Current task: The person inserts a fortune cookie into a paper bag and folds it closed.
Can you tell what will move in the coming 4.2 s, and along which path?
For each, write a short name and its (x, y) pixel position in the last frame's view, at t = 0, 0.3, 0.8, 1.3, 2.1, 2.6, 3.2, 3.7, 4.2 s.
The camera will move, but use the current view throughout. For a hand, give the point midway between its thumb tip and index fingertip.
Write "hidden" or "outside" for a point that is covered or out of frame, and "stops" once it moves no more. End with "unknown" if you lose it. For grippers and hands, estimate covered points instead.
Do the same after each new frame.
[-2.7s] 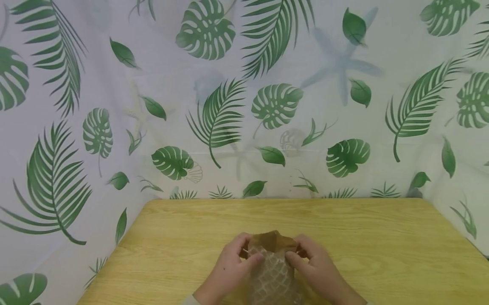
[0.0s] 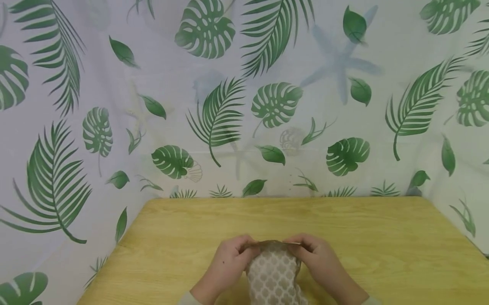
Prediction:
patterned brown paper bag: (273, 274) (276, 275) (280, 276) (277, 281) (278, 286) (279, 276) (283, 274) (294, 279) (294, 275)
left hand: (267, 242) (268, 234) (265, 241) (275, 247) (278, 253) (269, 242) (276, 235) (281, 245) (278, 242)
right hand: (289, 237) (294, 235) (300, 241) (289, 243) (286, 256) (300, 243) (306, 240) (314, 245) (314, 244)

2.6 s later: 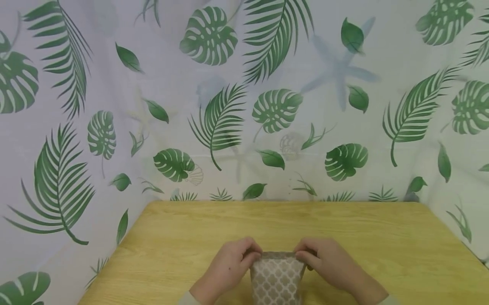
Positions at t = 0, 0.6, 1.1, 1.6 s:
patterned brown paper bag: (277, 280) (281, 278) (293, 283) (293, 279)
left hand: (268, 246) (275, 238) (280, 248) (277, 245)
right hand: (298, 247) (304, 244) (313, 249) (312, 248)

